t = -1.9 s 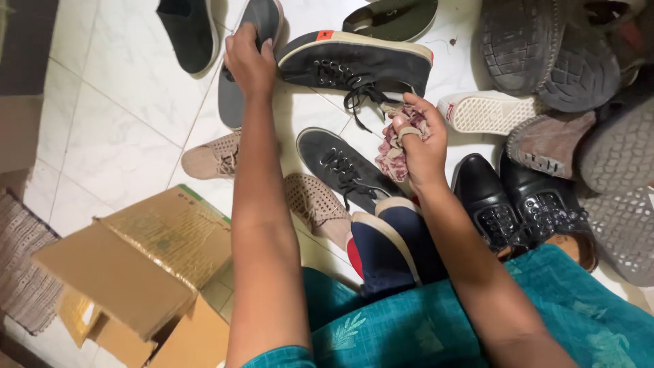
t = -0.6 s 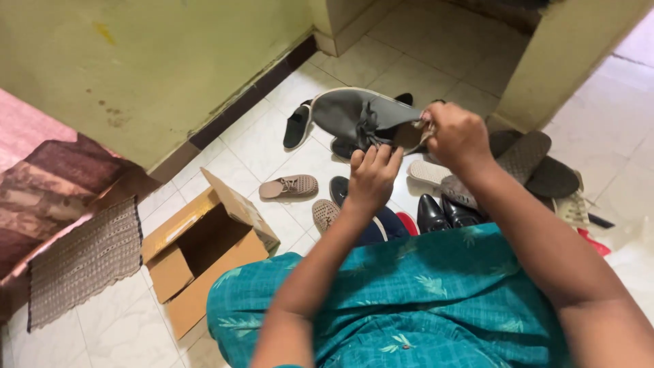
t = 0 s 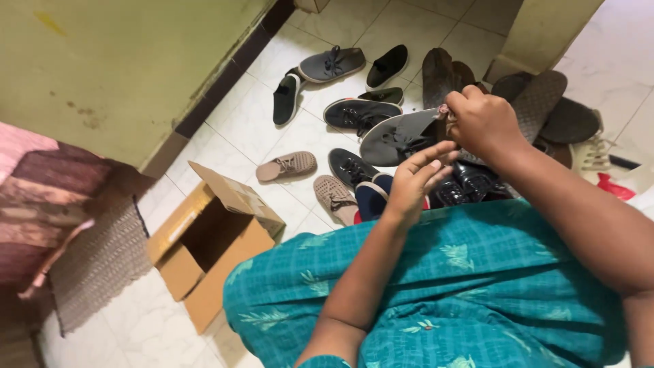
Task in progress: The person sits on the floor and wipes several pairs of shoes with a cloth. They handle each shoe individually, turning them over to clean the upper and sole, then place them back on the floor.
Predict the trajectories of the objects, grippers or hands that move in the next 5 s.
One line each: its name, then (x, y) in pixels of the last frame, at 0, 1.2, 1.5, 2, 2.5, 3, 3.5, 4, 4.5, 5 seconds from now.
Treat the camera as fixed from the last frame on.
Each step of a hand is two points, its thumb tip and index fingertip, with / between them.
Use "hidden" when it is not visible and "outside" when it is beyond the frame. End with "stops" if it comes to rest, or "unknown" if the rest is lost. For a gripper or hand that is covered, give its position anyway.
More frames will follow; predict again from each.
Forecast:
grey lace-up sneaker: (407, 137) (400, 107) (398, 86) (432, 91) (451, 105) (460, 105) (466, 94) (458, 99) (438, 106) (421, 122)
pink and beige cloth rag: (447, 114) (425, 150) (438, 132) (463, 97) (497, 79) (501, 81) (521, 72) (513, 80) (516, 73) (430, 107)
left hand: (440, 165)/(446, 146) (382, 130)/(400, 109) (382, 120)/(411, 104) (418, 131)/(424, 131) (429, 138)/(431, 132) (420, 143)/(426, 135) (418, 135)/(427, 131) (407, 144)/(430, 129) (410, 133)/(425, 119) (417, 145)/(424, 133)
right hand: (454, 120)/(453, 107) (422, 154)/(434, 146) (428, 154)/(430, 146) (460, 112)/(474, 80) (492, 84)/(491, 67) (487, 85)/(497, 67) (501, 68)/(509, 66) (493, 71)/(499, 69) (505, 81)/(555, 18) (437, 110)/(421, 97)

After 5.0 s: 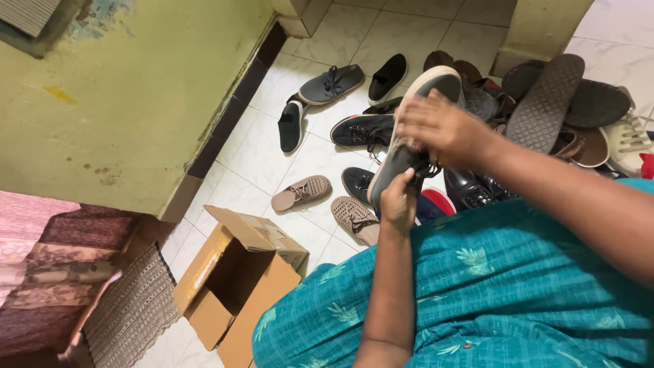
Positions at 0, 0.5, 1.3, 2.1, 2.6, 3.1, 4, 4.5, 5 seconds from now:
grey lace-up sneaker: (409, 148) (415, 140) (405, 137) (393, 130) (400, 126) (417, 127) (387, 160) (392, 144) (397, 137)
pink and beige cloth rag: (411, 138) (405, 140) (430, 88) (411, 114) (421, 94) (469, 43) (401, 104) (408, 81) (392, 121)
left hand: (408, 171)/(414, 158) (398, 169)/(404, 150) (381, 171)/(393, 160) (374, 168)/(382, 154) (379, 170)/(388, 157) (393, 172)/(402, 163) (404, 173)/(404, 166) (392, 173)/(392, 161) (378, 173)/(384, 156)
right hand: (419, 140)/(401, 131) (409, 142)/(395, 134) (432, 82)/(423, 69) (423, 123)/(411, 105) (425, 91)/(422, 85) (483, 43)/(468, 37) (413, 103)/(406, 96) (423, 115)/(405, 87) (401, 150)/(385, 149)

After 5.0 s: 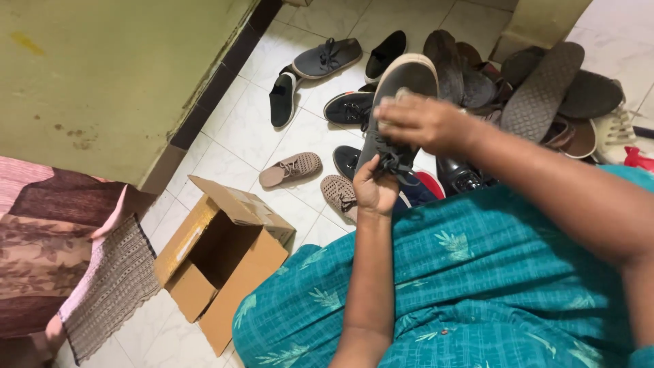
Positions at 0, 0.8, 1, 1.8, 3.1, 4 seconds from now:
grey lace-up sneaker: (396, 123) (419, 120) (404, 111) (401, 114) (405, 121) (391, 125)
pink and beige cloth rag: (394, 104) (480, 28) (445, 52) outside outside outside
left hand: (374, 159)/(381, 142) (382, 158)/(394, 143) (372, 155)/(383, 142) (364, 159)/(380, 142) (348, 162)/(391, 136) (346, 168)/(385, 134)
right hand: (401, 136)/(385, 134) (488, 35)/(479, 24) (456, 45)/(450, 41) (524, 0)/(521, 3) (488, 3)/outside (505, 13)/(497, 2)

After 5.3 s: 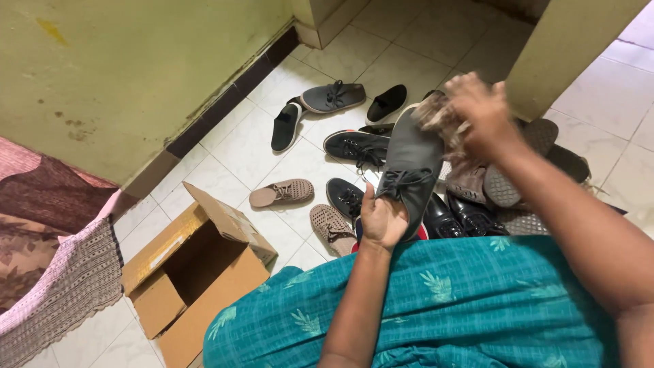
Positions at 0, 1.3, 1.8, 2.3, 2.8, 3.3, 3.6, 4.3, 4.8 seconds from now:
grey lace-up sneaker: (411, 166) (417, 178) (429, 197) (418, 184) (404, 173) (389, 162) (397, 160) (409, 178) (399, 187)
pink and beige cloth rag: (441, 121) (470, 122) (458, 123) (430, 147) (424, 170) (419, 145) (419, 139) (410, 145) (402, 155)
left hand: (366, 182)/(400, 172) (385, 184)/(408, 177) (399, 187)/(418, 183) (376, 178)/(405, 175) (370, 179)/(396, 173) (357, 180)/(380, 167) (370, 178)/(392, 167) (385, 184)/(400, 174) (405, 201)/(407, 191)
right hand: (450, 129)/(447, 106) (501, 101)/(496, 82) (481, 104)/(481, 90) (451, 174)/(426, 161) (434, 174)/(421, 165) (430, 163)/(415, 158) (417, 157)/(404, 147) (424, 143)/(410, 135) (412, 167)/(407, 158)

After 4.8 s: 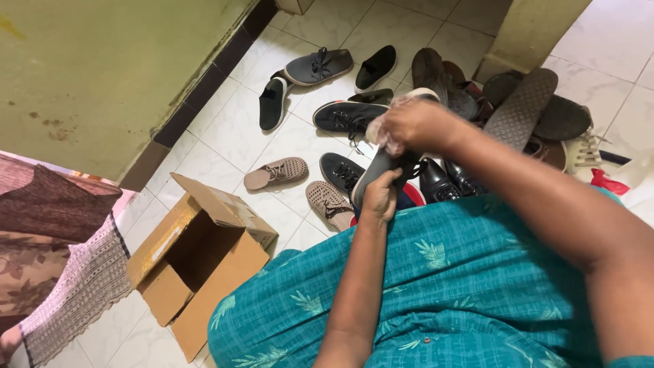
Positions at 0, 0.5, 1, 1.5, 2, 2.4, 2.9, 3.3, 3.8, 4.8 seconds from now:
grey lace-up sneaker: (388, 158) (395, 158) (377, 151) (403, 141) (394, 159) (395, 150) (399, 138) (400, 142) (382, 136) (375, 148)
pink and beige cloth rag: (384, 127) (385, 116) (371, 121) (402, 82) (383, 123) (389, 111) (415, 74) (432, 58) (363, 163) (453, 48)
left hand: (396, 172)/(397, 161) (394, 172)/(397, 147) (370, 170)/(376, 150) (384, 171)/(393, 160) (391, 175)/(395, 152) (387, 171)/(393, 153) (385, 171)/(394, 161) (380, 174)/(390, 166) (356, 167)/(367, 153) (385, 172)/(384, 163)
right hand: (397, 137)/(390, 129) (394, 128)/(390, 110) (386, 156)/(376, 131) (416, 89)/(406, 79) (388, 132)/(386, 124) (399, 118)/(395, 113) (422, 86)/(420, 81) (442, 64)/(443, 61) (381, 181)/(366, 178) (470, 50)/(469, 50)

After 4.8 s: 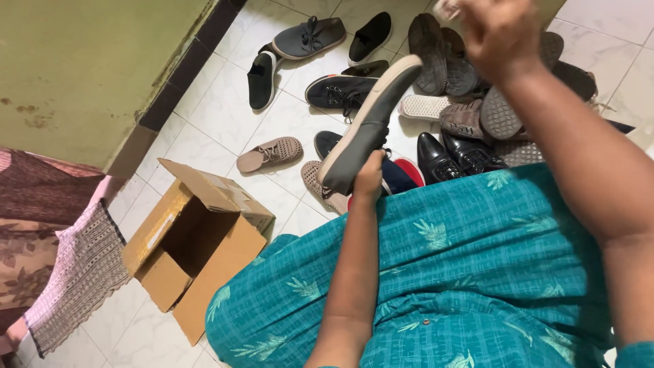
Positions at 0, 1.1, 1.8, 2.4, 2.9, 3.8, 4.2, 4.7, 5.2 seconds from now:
grey lace-up sneaker: (368, 125) (378, 123) (405, 104) (371, 106) (325, 111) (341, 116) (335, 119) (348, 111) (354, 111)
pink and beige cloth rag: (450, 10) (441, 37) (450, 43) (392, 62) (410, 108) (378, 93) (387, 151) (385, 130) (376, 125)
left hand: (379, 150)/(378, 140) (381, 149)/(383, 148) (377, 146)/(390, 152) (342, 140)/(362, 126) (296, 150)/(319, 130) (312, 148)/(333, 122) (310, 145)/(333, 122) (328, 140)/(356, 118) (330, 139)/(358, 121)
right hand: (468, 12)/(467, 11) (453, 44)/(445, 42) (426, 61)/(442, 39) (384, 105)/(372, 82) (420, 125)/(405, 124) (392, 114)/(376, 104) (396, 161)/(391, 159) (394, 152)/(391, 145) (393, 146)/(383, 142)

